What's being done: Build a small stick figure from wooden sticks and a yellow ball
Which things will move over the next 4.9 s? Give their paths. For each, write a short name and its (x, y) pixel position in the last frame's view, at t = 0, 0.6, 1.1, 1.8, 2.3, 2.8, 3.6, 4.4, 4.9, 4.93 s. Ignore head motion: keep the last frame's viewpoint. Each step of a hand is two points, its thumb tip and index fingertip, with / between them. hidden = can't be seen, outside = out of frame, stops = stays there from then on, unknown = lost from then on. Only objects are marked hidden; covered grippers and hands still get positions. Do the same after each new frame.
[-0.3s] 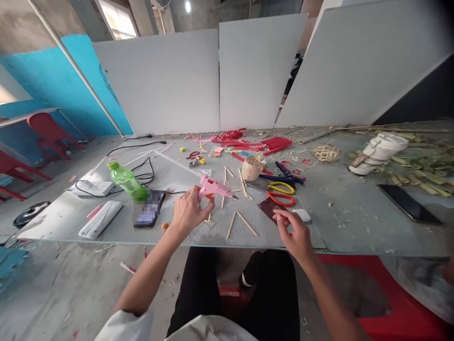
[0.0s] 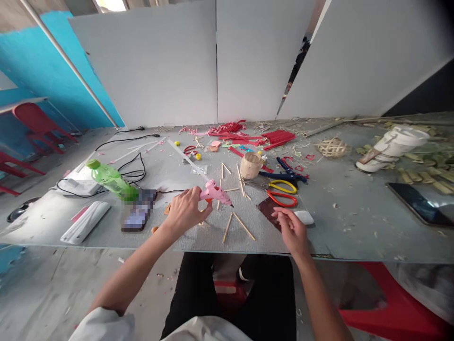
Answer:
left hand: (206, 203)/(199, 199) (210, 204)/(203, 201) (210, 205)/(204, 203) (210, 205)/(206, 204) stops
right hand: (279, 213)/(273, 210) (263, 173)/(258, 173) (247, 181)/(243, 181) (240, 189)/(236, 189) stops

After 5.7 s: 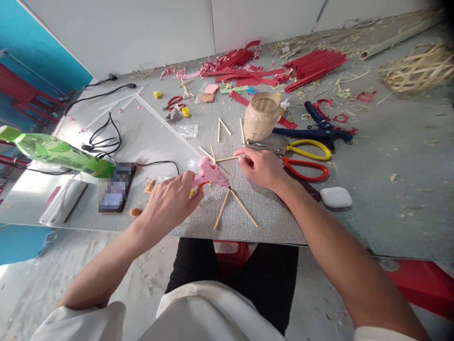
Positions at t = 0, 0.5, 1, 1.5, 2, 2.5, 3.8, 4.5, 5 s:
pink hot glue gun: (210, 174) (209, 175) (208, 174) (207, 174) (207, 173) (205, 174) hidden (167, 139) (201, 172)
right hand: (241, 158)/(235, 157) (241, 159)/(235, 156) (241, 159)/(235, 157) (241, 159)/(235, 156) (241, 159)/(235, 156) (241, 158)/(235, 156) (250, 150)/(245, 148) (255, 147)/(249, 144) (255, 147)/(249, 145)

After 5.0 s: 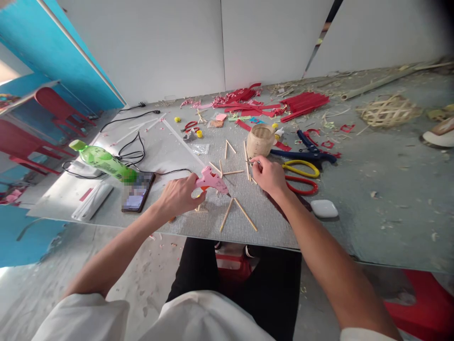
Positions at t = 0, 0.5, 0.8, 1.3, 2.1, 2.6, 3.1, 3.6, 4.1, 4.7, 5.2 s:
pink hot glue gun: (211, 181) (213, 182) (214, 182) (214, 181) (213, 181) (214, 182) (214, 182) (214, 181) (215, 178) (172, 137) (161, 122)
left hand: (202, 192)/(195, 185) (203, 192)/(198, 188) (203, 192)/(198, 188) (204, 192)/(199, 189) (204, 192)/(199, 190) (204, 192)/(199, 190) (204, 192)/(199, 190) (205, 194)/(199, 190) (205, 192)/(198, 186) (186, 161)/(171, 166) (175, 150)/(160, 155)

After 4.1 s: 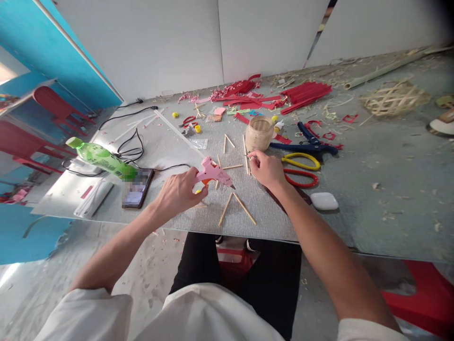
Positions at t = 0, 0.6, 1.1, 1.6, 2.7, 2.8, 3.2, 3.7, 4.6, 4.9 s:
pink hot glue gun: (214, 173) (167, 131) (155, 116) (153, 112) (197, 155) stops
stick figure torso with yellow ball head: (199, 196) (199, 196) (199, 196) (199, 196) (199, 196) (199, 196) (199, 196) (199, 197) (237, 177) (239, 178)
left hand: (204, 187)/(196, 181) (181, 155)/(167, 161) (170, 144)/(155, 150) (167, 132)/(160, 138) (202, 160)/(198, 165) (199, 157)/(194, 165) (169, 191)/(168, 199) (188, 194)/(191, 197) (230, 183)/(236, 179) (230, 185)/(234, 182)
right hand: (253, 159)/(249, 157) (254, 159)/(250, 156) (255, 159)/(251, 156) (256, 158)/(253, 156) (256, 158)/(253, 156) (257, 158)/(253, 156) (257, 148)/(253, 147) (254, 253)/(249, 242) (235, 183)/(234, 183) (235, 187)/(233, 184)

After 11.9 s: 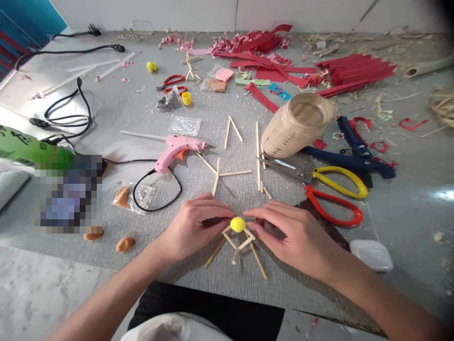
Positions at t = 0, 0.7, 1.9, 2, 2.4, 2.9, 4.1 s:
stick figure torso with yellow ball head: (238, 237) (232, 238) (244, 234) (244, 234) (244, 233) (244, 235) (245, 230)
V-shaped wooden stick legs: (237, 254) (227, 250) (240, 255) stops
left hand: (233, 221)/(240, 220) (232, 223)/(238, 220) (236, 223)/(245, 206) (236, 223)/(245, 208) (235, 221)/(245, 206) (238, 229)/(244, 208) (235, 229)/(244, 207)
right hand: (254, 222)/(246, 219) (242, 239)/(254, 243) (253, 227)/(261, 241) (253, 227)/(261, 241) (253, 227)/(259, 240) stops

